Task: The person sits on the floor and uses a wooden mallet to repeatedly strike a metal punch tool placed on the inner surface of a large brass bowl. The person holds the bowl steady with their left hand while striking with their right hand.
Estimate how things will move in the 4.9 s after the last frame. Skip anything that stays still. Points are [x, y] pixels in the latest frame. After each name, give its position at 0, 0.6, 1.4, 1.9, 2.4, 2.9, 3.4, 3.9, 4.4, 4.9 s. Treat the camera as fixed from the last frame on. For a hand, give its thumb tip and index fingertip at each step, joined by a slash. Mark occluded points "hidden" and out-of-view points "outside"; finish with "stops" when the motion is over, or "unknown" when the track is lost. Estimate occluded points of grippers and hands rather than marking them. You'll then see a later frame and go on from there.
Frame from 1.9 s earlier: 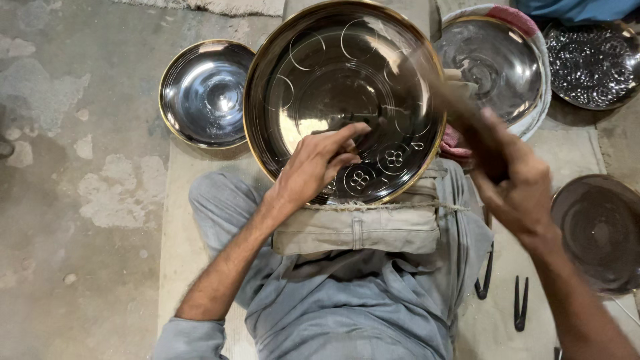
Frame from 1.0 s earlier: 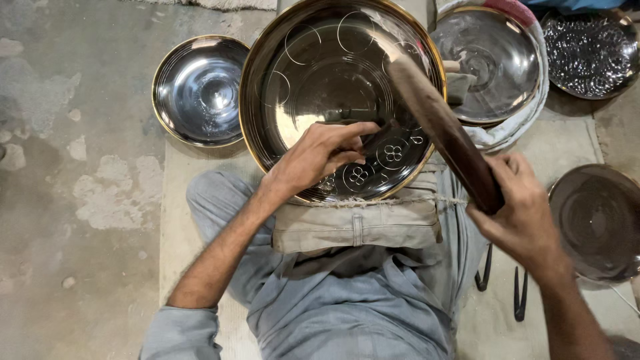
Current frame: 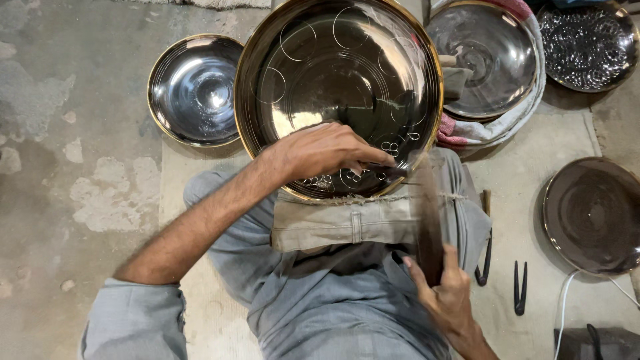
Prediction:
wooden mallet: [430, 222] [448, 251] [444, 208] [493, 132] [435, 140] [446, 77] [409, 74] [402, 89] [440, 117] [481, 131]
dark metal punch: [383, 170] [383, 179] [372, 157] [368, 141] [359, 138] [345, 128] [332, 129] [319, 136] [367, 132] [375, 139]
left hand: [362, 163]/[393, 158] [359, 165]/[393, 167] [358, 166]/[384, 150] [348, 157]/[369, 126] [346, 156]/[362, 120] [341, 153]/[340, 116] [338, 150]/[325, 118] [336, 151]/[314, 125] [357, 156]/[367, 116] [359, 159]/[377, 123]
right hand: [415, 261]/[433, 251] [399, 273]/[420, 260] [421, 251]/[437, 243] [473, 206]/[513, 165] [469, 184]/[477, 136] [474, 148]/[474, 85] [454, 123]/[426, 79] [447, 137]/[419, 76] [470, 170]/[474, 114] [472, 196]/[485, 143]

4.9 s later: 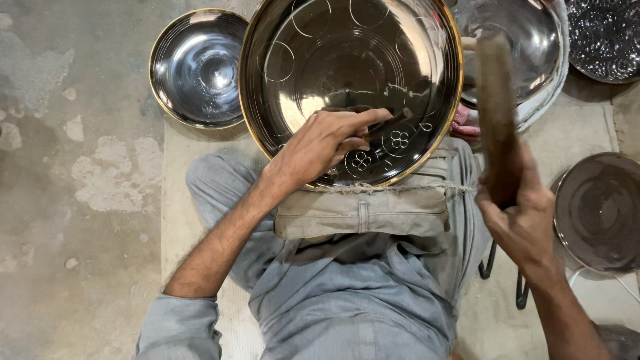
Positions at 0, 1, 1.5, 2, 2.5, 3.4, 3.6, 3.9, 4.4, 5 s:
wooden mallet: [498, 122] [458, 146] [450, 161] [447, 183] [454, 153] [449, 54] [433, 69] [401, 51] [446, 84] [497, 88]
dark metal punch: [385, 126] [382, 132] [381, 144] [374, 158] [376, 139] [344, 116] [335, 120] [319, 124] [343, 116] [373, 121]
left hand: [367, 147]/[388, 110] [367, 152]/[393, 117] [362, 157]/[396, 129] [359, 158]/[397, 143] [356, 159]/[385, 129] [344, 142]/[338, 104] [342, 140]/[329, 105] [337, 143]/[312, 110] [354, 139]/[341, 101] [362, 147]/[375, 106]
right hand: [483, 190]/[502, 134] [476, 188]/[490, 149] [472, 191]/[484, 168] [471, 192]/[485, 178] [476, 182]/[492, 159] [480, 118]/[477, 52] [477, 96]/[457, 45] [454, 94]/[427, 35] [481, 118]/[459, 53] [496, 152]/[510, 94]

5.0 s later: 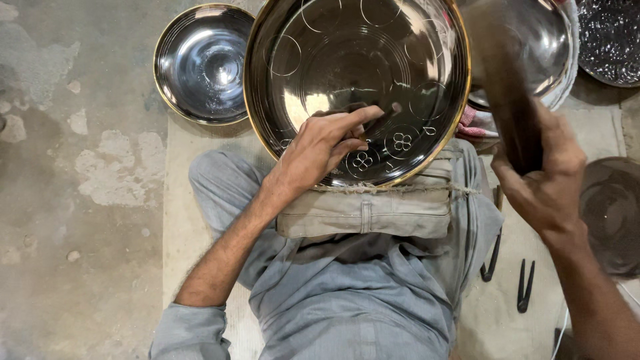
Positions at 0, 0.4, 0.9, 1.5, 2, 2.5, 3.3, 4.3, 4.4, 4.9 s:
wooden mallet: [505, 90] [460, 115] [458, 119] [515, 115] [519, 166] [487, 145] [450, 137] [461, 103] [460, 54] [424, 52]
dark metal punch: [378, 121] [373, 125] [375, 126] [382, 134] [385, 147] [366, 116] [367, 136] [352, 123] [346, 121] [330, 125]
left hand: [366, 146]/[380, 105] [365, 149]/[382, 106] [361, 151]/[381, 109] [362, 154]/[384, 115] [363, 162]/[395, 139] [357, 148]/[368, 98] [361, 158]/[379, 122] [347, 150]/[347, 112] [345, 148]/[339, 109] [344, 150]/[324, 116]
right hand: [502, 154]/[519, 96] [494, 148]/[498, 99] [491, 162]/[494, 108] [481, 176]/[503, 123] [478, 187]/[492, 164] [484, 190]/[507, 148] [493, 162]/[499, 124] [487, 129]/[477, 79] [485, 113]/[480, 54] [470, 108]/[451, 53]

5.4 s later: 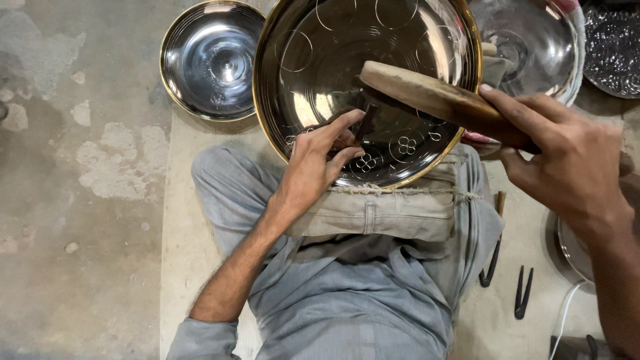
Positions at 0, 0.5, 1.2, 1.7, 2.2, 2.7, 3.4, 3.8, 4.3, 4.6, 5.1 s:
wooden mallet: [460, 108] [457, 106] [479, 136] [489, 158] [520, 224] [471, 197] [476, 202] [516, 162] [486, 145] [494, 94] [454, 105]
dark metal punch: [364, 126] [366, 124] [378, 130] [383, 139] [394, 166] [386, 141] [385, 145] [382, 140] [373, 129] [358, 120] [344, 124]
left hand: [360, 153]/[361, 111] [361, 152]/[364, 111] [364, 157]/[377, 118] [367, 161]/[387, 124] [366, 172]/[400, 154] [361, 162]/[389, 131] [362, 161]/[391, 129] [360, 160]/[386, 125] [357, 154]/[372, 112] [350, 147]/[353, 107] [344, 146]/[337, 108]
right hand: [510, 143]/[490, 91] [497, 143]/[491, 90] [492, 187]/[512, 128] [482, 202]/[509, 150] [457, 254]/[479, 222] [448, 258]/[482, 210] [442, 244]/[476, 213] [472, 224]/[514, 182] [480, 188]/[505, 136] [484, 157]/[515, 104] [479, 129]/[463, 80]

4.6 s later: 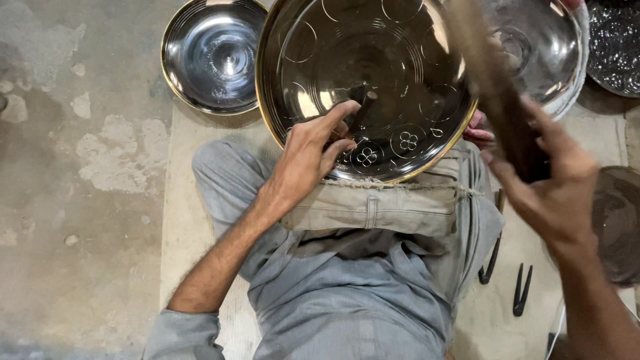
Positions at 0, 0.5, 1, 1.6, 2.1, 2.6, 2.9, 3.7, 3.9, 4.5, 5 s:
wooden mallet: [497, 90] [457, 100] [454, 97] [447, 126] [466, 168] [459, 194] [475, 178] [499, 169] [495, 141] [470, 97] [425, 52]
dark metal punch: [360, 115] [346, 118] [341, 116] [365, 125] [383, 136] [385, 140] [385, 139] [376, 138] [380, 133] [359, 118] [336, 119]
left hand: [351, 142]/[356, 101] [346, 141]/[339, 102] [348, 143]/[335, 104] [356, 150]/[367, 108] [360, 158]/[388, 122] [361, 160]/[391, 125] [362, 161]/[390, 126] [360, 157]/[383, 119] [358, 157]/[378, 120] [352, 150]/[356, 109] [342, 146]/[330, 107]
right hand: [486, 154]/[519, 100] [481, 125]/[467, 75] [485, 126]/[461, 76] [489, 167]/[487, 111] [472, 210]/[495, 164] [454, 244]/[480, 201] [463, 235]/[496, 191] [471, 223]/[504, 172] [481, 200]/[516, 147] [484, 165]/[479, 109] [468, 107]/[447, 68]

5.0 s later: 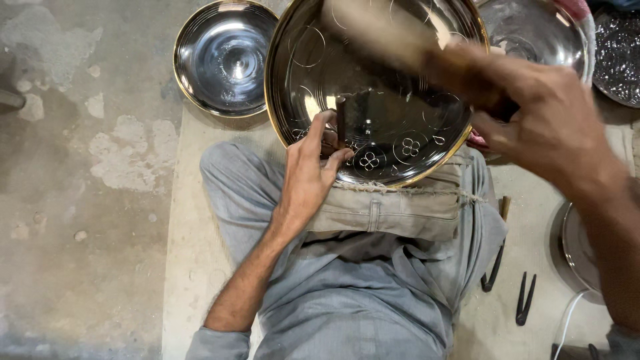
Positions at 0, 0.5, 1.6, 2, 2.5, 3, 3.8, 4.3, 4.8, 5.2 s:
wooden mallet: [430, 60] [459, 96] [457, 128] [493, 100] [502, 158] [480, 232] [301, 204] [299, 210] [483, 121] [463, 122]
dark metal punch: [341, 123] [355, 122] [369, 129] [378, 127] [387, 141] [389, 165] [236, 78] [141, 78] [355, 125] [361, 123]
left hand: [347, 150]/[336, 112] [361, 151]/[349, 109] [367, 157]/[372, 113] [365, 157]/[376, 116] [367, 165]/[390, 125] [362, 176]/[395, 156] [256, 103]/[231, 67] [185, 102]/[131, 68] [358, 154]/[352, 110] [362, 156]/[359, 113]
right hand: [471, 114]/[452, 75] [480, 129]/[467, 79] [492, 169]/[494, 121] [489, 177]/[496, 123] [479, 217]/[497, 165] [458, 265]/[490, 227] [343, 259]/[341, 219] [333, 256]/[326, 225] [483, 195]/[504, 133] [499, 166]/[494, 113]

